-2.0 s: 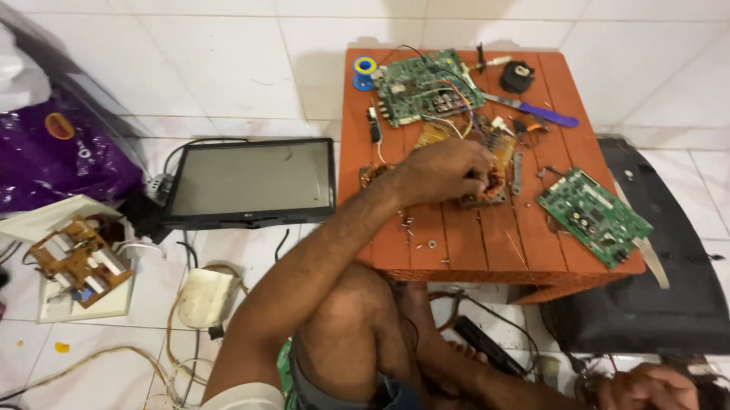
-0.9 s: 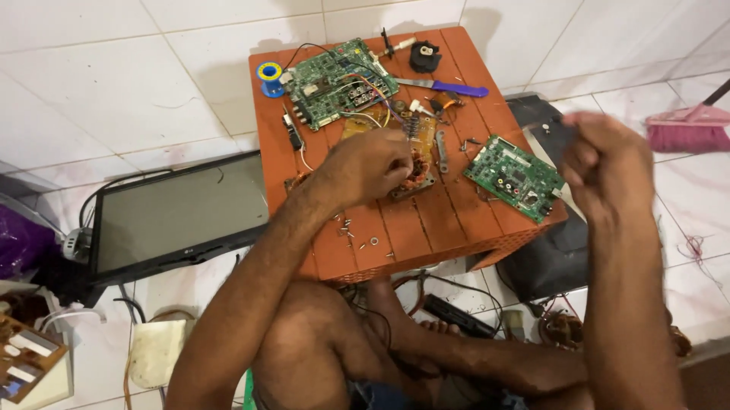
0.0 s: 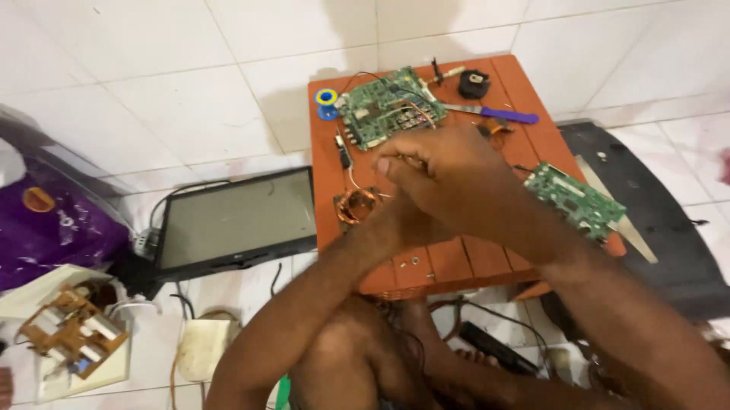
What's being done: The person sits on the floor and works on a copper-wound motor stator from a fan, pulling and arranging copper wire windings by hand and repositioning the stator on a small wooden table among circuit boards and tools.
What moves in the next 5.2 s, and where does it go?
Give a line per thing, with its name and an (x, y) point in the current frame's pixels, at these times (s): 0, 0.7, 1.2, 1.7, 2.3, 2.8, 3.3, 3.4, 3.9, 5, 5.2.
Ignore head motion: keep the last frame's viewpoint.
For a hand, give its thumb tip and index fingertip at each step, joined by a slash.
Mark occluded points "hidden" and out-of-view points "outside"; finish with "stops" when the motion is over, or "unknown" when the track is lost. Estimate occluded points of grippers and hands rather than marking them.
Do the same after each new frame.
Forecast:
thin copper wire strand: hidden hidden (469, 223) (521, 303) (509, 310) hidden hidden hidden (547, 308) (467, 205) (475, 208)
left hand: (455, 199)/(464, 184) (443, 180)/(433, 176) (438, 183)/(430, 185) (423, 177)/(417, 178) (427, 179)/(425, 182) (423, 180)/(424, 183) (425, 179)/(424, 184) (423, 180)/(426, 184) (422, 183)/(428, 183) (428, 178)/(431, 177) (427, 178)/(430, 177)
right hand: (390, 164)/(380, 161) (412, 195)/(405, 202) (513, 267)/(493, 257) (575, 355)/(556, 339) (540, 355)/(537, 343) (605, 347)/(602, 338) (601, 350)/(613, 318) (580, 347)/(586, 325) (585, 331)/(589, 310) (468, 211)/(475, 208) (481, 215)/(488, 211)

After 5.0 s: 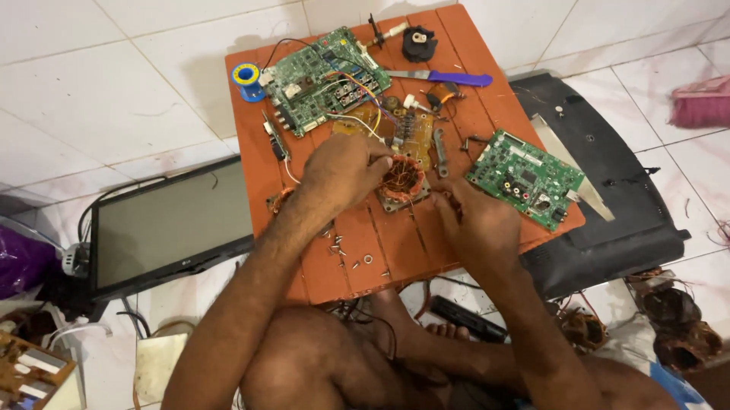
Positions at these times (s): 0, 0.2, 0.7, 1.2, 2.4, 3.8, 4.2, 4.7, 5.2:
copper-wound motor stator: (403, 182) (399, 183) (393, 189) (395, 191) (398, 191) (393, 199) stops
thin copper wire strand: (431, 191) (440, 194) (436, 204) (427, 206) (432, 211) (403, 167) (401, 163) (400, 164) (400, 169)
right hand: (432, 198)/(439, 194) (447, 201)/(454, 196) (447, 210)/(448, 202) (443, 210)/(441, 208) (447, 221)/(445, 216) (413, 168)/(414, 167) (407, 164)/(410, 160) (401, 168)/(408, 163) (403, 177)/(406, 171)

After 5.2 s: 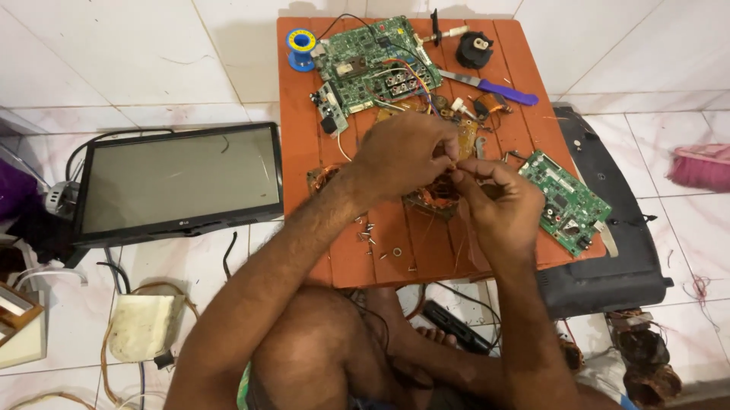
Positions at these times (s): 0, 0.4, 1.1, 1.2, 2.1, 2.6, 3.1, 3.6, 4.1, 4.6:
thin copper wire strand: (454, 166) (452, 164) (451, 167) (450, 167) (449, 169) (451, 170) (450, 168) (438, 162) (439, 165) (441, 169)
left hand: (446, 160)/(441, 158) (445, 160)/(441, 157) (443, 166)/(440, 162) (443, 166)/(439, 162) (443, 156)/(428, 154) (437, 164)/(428, 162) (439, 164)/(429, 168) (433, 163)/(434, 163) (437, 160)/(434, 156) (440, 155)/(437, 154)
right hand: (456, 174)/(460, 169) (452, 172)/(457, 172) (449, 174)/(451, 173) (449, 172)/(452, 173) (458, 173)/(460, 176) (464, 171)/(464, 177) (459, 176)/(462, 181) (447, 178)/(447, 177) (444, 181)/(436, 180) (457, 184)/(434, 180)

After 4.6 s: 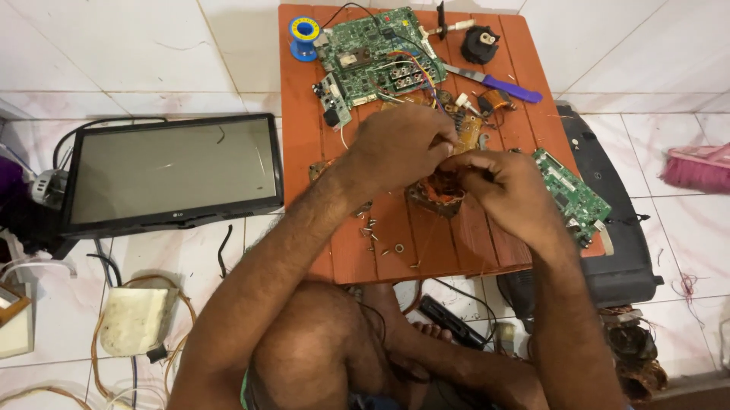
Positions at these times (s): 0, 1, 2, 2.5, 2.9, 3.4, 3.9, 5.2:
copper-wound motor stator: (437, 190) (437, 190) (437, 190) (437, 190) (450, 176) (448, 178) (451, 181) (460, 190)
thin copper wire strand: (447, 162) (485, 188) (512, 184) (509, 174) (506, 183) (492, 190) (491, 209) (491, 192)
left hand: (446, 148)/(443, 147) (461, 159)/(458, 146) (498, 184)/(484, 174) (477, 171)/(470, 159) (473, 194)/(452, 154) (468, 196)/(453, 154) (466, 196)/(456, 162) (490, 177)/(498, 169)
right hand: (464, 178)/(440, 173) (508, 218)/(496, 188) (529, 199)/(530, 190) (536, 184)/(537, 179) (525, 189)/(525, 185) (504, 196)/(502, 200) (504, 219)/(501, 236) (504, 197)/(497, 203)

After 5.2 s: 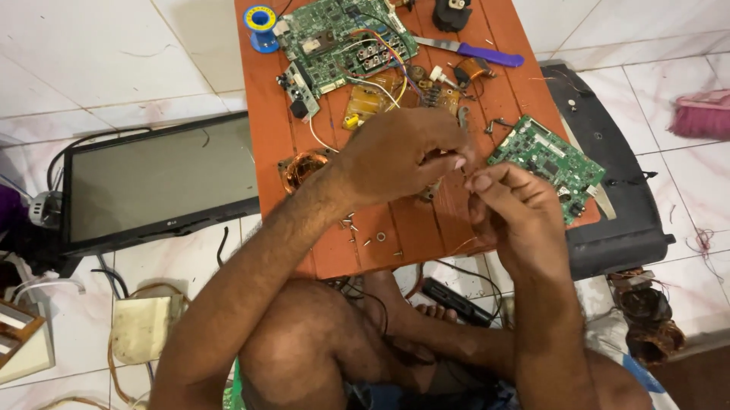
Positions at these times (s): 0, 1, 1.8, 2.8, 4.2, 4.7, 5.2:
copper-wound motor stator: (424, 186) (424, 186) (424, 186) (424, 186) (429, 165) (433, 173) (432, 174)
thin copper wire strand: (465, 177) (460, 170) (462, 167) (459, 152) hidden (544, 227) (532, 264)
left hand: (458, 162)/(467, 152) (451, 149)/(445, 151) (451, 148)/(448, 153) (455, 146)/(450, 132) (446, 197)/(432, 119) (435, 193)/(441, 133) (440, 197)/(407, 155)
right hand: (482, 180)/(475, 187) (469, 188)/(466, 197) (465, 183)/(461, 197) (458, 159)/(460, 146) unknown

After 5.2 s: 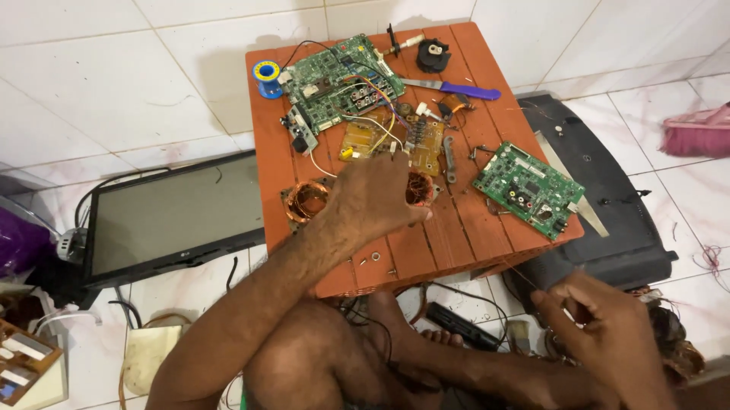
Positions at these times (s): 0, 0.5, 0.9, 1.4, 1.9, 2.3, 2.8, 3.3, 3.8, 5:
thin copper wire strand: (513, 271) (499, 288) (492, 216) (439, 115) (445, 144) (465, 191) (515, 154) (540, 212) (562, 250) hidden
left hand: (424, 212)/(392, 176) (416, 211)/(410, 153) (427, 195)/(418, 161) (410, 160)/(408, 158) (389, 156)/(380, 162) (385, 152)/(377, 160) (396, 157)/(385, 163) (405, 176)/(384, 174) (407, 183)/(384, 188) (408, 218)/(401, 181)
right hand: (541, 301)/(553, 320) (527, 323)/(541, 342) (538, 237)/(555, 249) (459, 80)/(475, 95) (480, 135)/(490, 153) (494, 211)/(496, 199) (651, 160)/(644, 105) (609, 214)/(620, 192) (614, 247)/(644, 212) unknown

